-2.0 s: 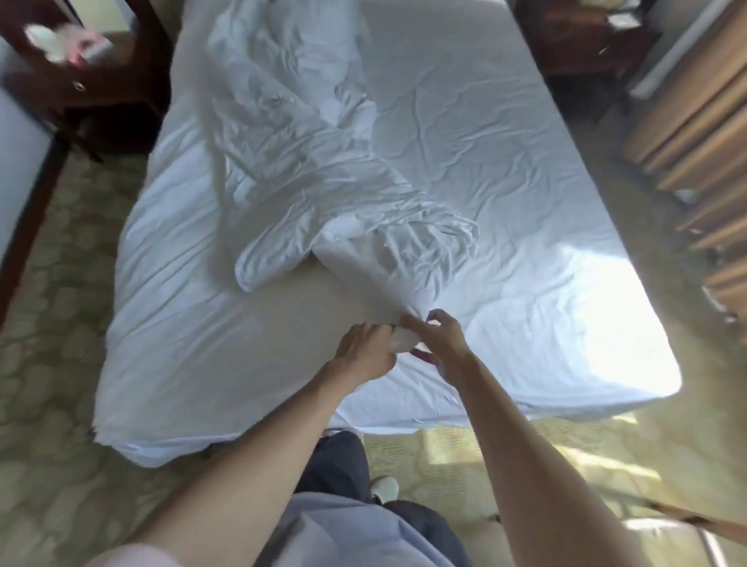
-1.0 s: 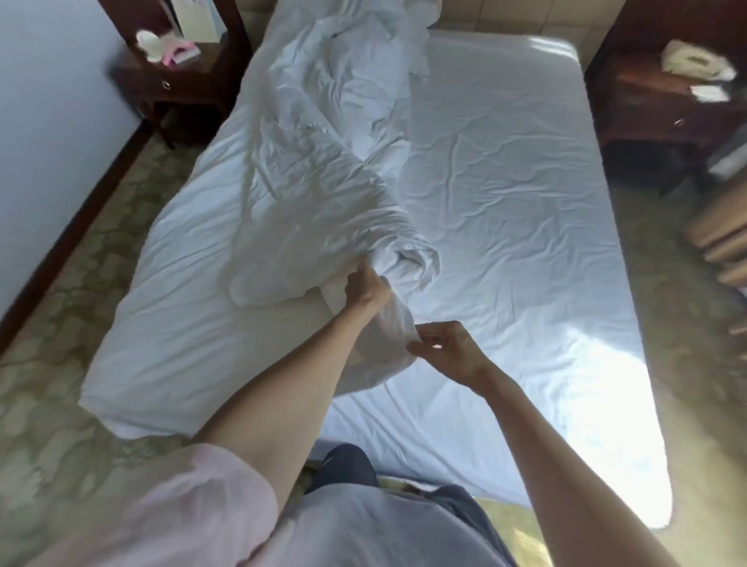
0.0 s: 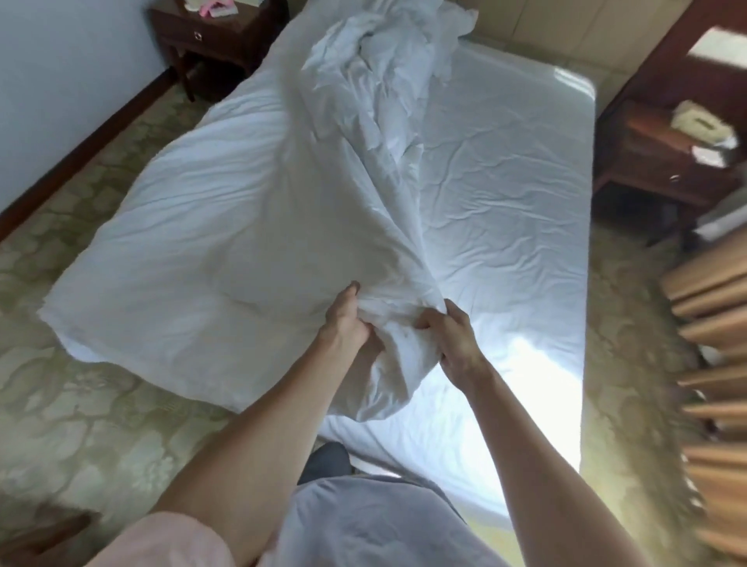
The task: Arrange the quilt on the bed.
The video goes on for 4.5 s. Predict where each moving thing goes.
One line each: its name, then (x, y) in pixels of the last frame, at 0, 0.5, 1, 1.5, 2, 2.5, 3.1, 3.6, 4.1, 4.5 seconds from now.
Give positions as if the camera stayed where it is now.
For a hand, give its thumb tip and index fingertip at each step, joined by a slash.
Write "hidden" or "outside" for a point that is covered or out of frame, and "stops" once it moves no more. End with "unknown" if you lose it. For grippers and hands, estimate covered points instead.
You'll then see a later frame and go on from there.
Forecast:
white quilt: (298, 222) (248, 208) (263, 226) (371, 248) (470, 294) (554, 364) (708, 336) outside outside outside
left hand: (362, 279)/(374, 291) (385, 334)/(391, 325) (306, 305)/(353, 325) (502, 333)/(447, 297) (468, 422)/(454, 446) (620, 497)/(578, 468) outside/(721, 500) outside outside outside
right hand: (418, 321)/(420, 316) (349, 283)/(369, 301) (385, 280)/(370, 308) (472, 285)/(469, 337) (579, 372)/(550, 385) (675, 455)/(659, 454) (711, 464)/(682, 427) outside outside outside

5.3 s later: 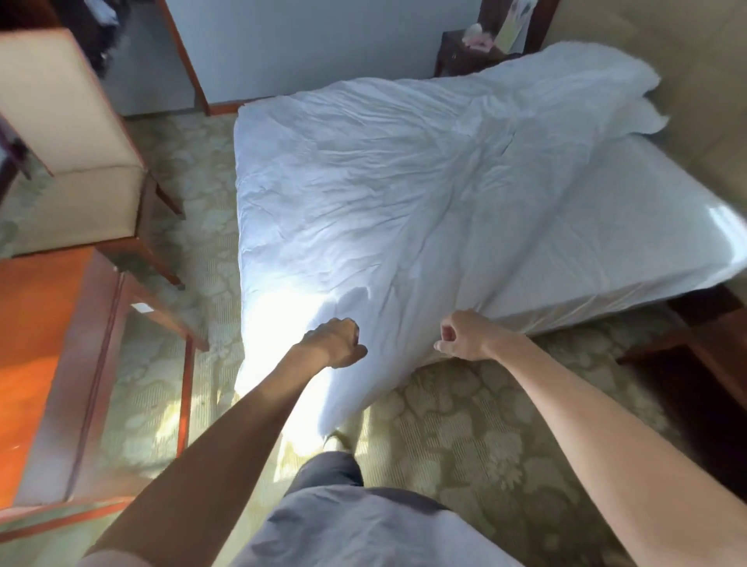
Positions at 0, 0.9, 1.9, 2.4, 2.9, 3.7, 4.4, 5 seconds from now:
white quilt: (426, 193) (426, 193) (425, 175) (460, 181) (530, 176) (579, 165) (562, 179) (577, 170)
left hand: (360, 349)/(350, 351) (434, 216)/(429, 220) (464, 230)/(460, 232) (544, 265)/(534, 272) (658, 272)/(646, 281) (743, 254)/(740, 256) (709, 197)/(688, 215) outside
right hand: (436, 345)/(447, 345) (473, 206)/(483, 206) (471, 206)/(462, 195) (556, 238)/(548, 223) (678, 209)/(662, 197) (711, 232)/(709, 223) outside outside

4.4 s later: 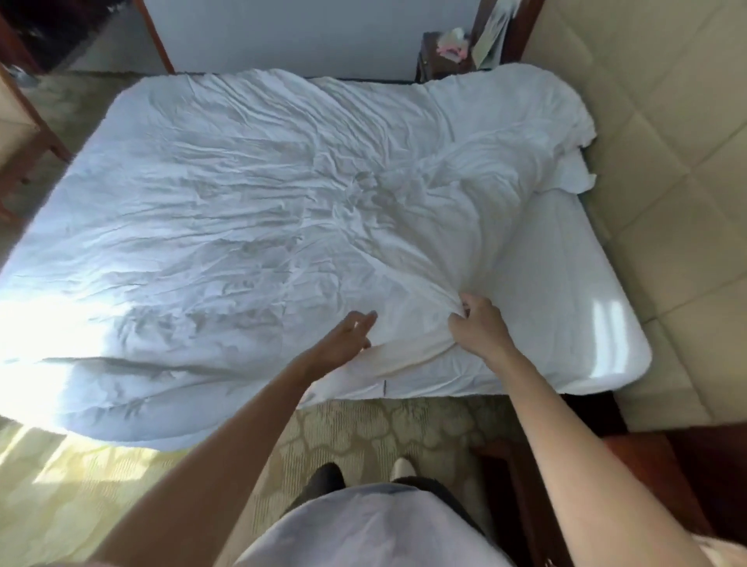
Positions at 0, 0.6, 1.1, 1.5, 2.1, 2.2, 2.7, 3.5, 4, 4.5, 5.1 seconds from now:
white quilt: (315, 234) (356, 225) (404, 223) (420, 214) (453, 170) (457, 165) (467, 158) (552, 195) (657, 257) (566, 249) (498, 250)
left hand: (375, 311)/(373, 325) (518, 335)/(531, 304) (559, 354)/(546, 328) (528, 268)/(510, 272) (639, 310)/(625, 308) (630, 271)/(613, 273) (606, 229)/(581, 239) outside outside outside (608, 340)/(603, 366)
right hand: (457, 318)/(456, 322) (543, 281)/(550, 283) (576, 291)/(581, 305) (610, 299)/(627, 315) (644, 266)/(634, 284) (658, 259)/(637, 272) (645, 256)/(630, 276) outside outside outside outside

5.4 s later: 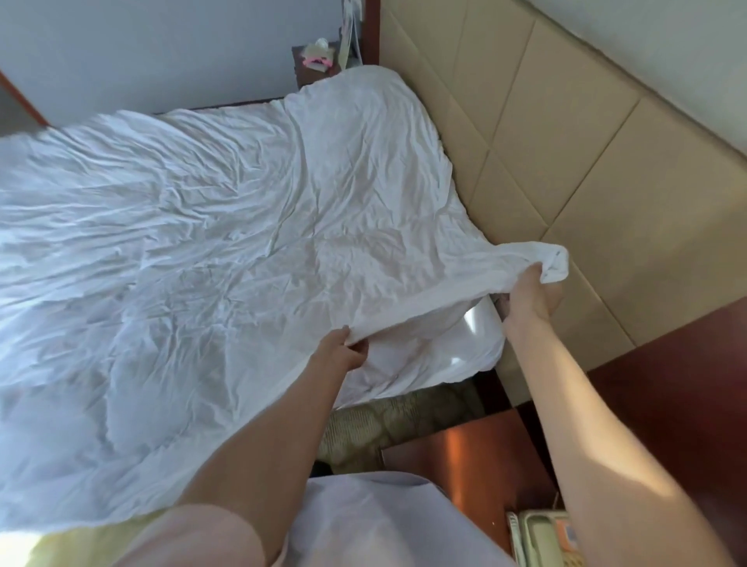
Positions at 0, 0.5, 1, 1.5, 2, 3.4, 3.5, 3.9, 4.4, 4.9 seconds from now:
white quilt: (233, 275) (222, 250) (226, 205) (252, 198) (267, 192) (235, 219) stops
left hand: (358, 323)/(359, 327) (340, 222)/(328, 234) (320, 102)/(316, 116) (322, 84)/(318, 94) (338, 85)/(334, 90) (193, 221)/(201, 227) (170, 226)/(178, 234) (127, 242)/(130, 251) (109, 246)/(112, 255) (105, 283)/(113, 286)
right hand: (532, 263)/(523, 265) (536, 244)/(526, 245) (494, 150)/(488, 149) (471, 89)/(470, 96) (468, 82)/(464, 83) (317, 186)/(320, 194) (295, 194)/(298, 204) (254, 209)/(258, 218) (226, 214)/(229, 222) (202, 254)/(207, 257)

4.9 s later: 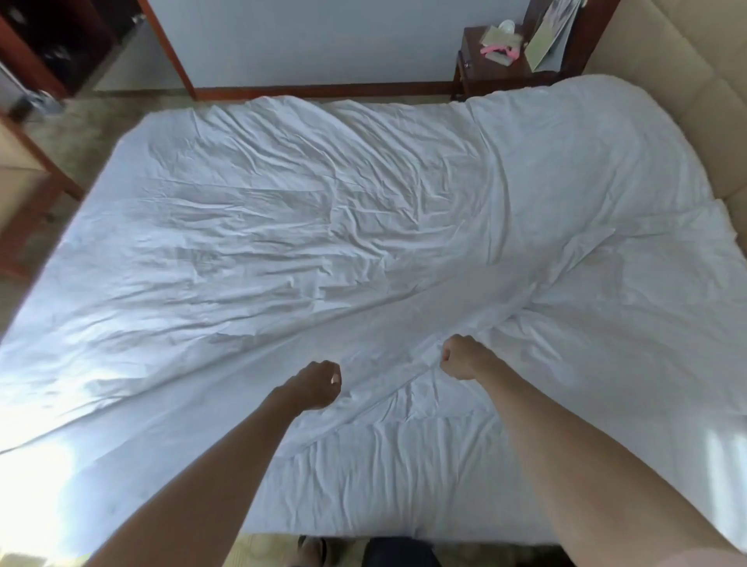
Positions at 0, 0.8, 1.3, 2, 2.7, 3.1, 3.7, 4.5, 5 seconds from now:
white quilt: (373, 275) (295, 285) (277, 259) (267, 232) (319, 269) (319, 269) (319, 269) (66, 299) outside
left hand: (333, 386)/(338, 389) (290, 416)/(292, 422) (198, 296)/(213, 299) (208, 238)/(211, 236) (111, 379)/(123, 384) (51, 500)/(65, 503) outside outside outside
right hand: (446, 363)/(446, 363) (311, 362)/(318, 364) (287, 259)/(288, 265) (276, 209)/(276, 210) (248, 326)/(250, 335) (182, 428)/(188, 436) (80, 477)/(96, 474) outside outside

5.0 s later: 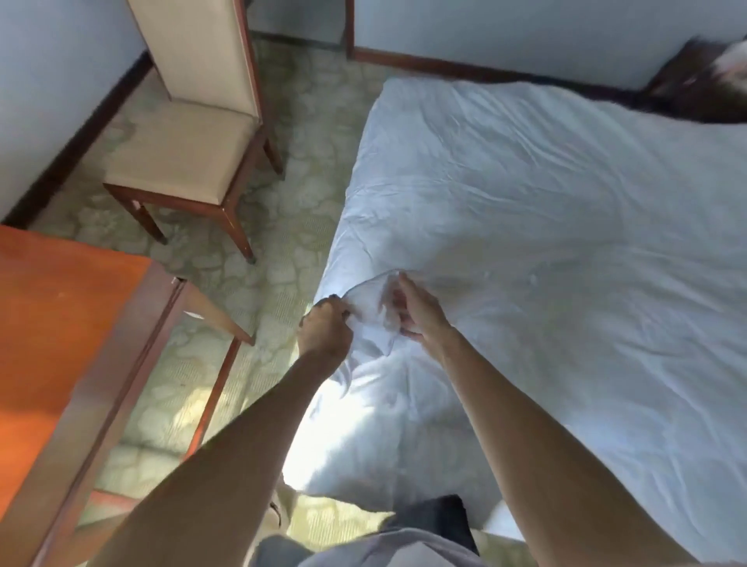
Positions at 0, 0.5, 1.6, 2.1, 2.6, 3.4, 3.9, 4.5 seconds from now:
white quilt: (537, 275) (479, 274) (524, 156) (608, 269) stops
left hand: (339, 313)/(342, 310) (323, 313)/(327, 286) (347, 166)/(347, 171) (381, 70)/(380, 80) outside outside outside outside
right hand: (396, 273)/(388, 295) (340, 258)/(360, 253) (393, 201)/(391, 212) (429, 96)/(429, 103) outside outside outside outside

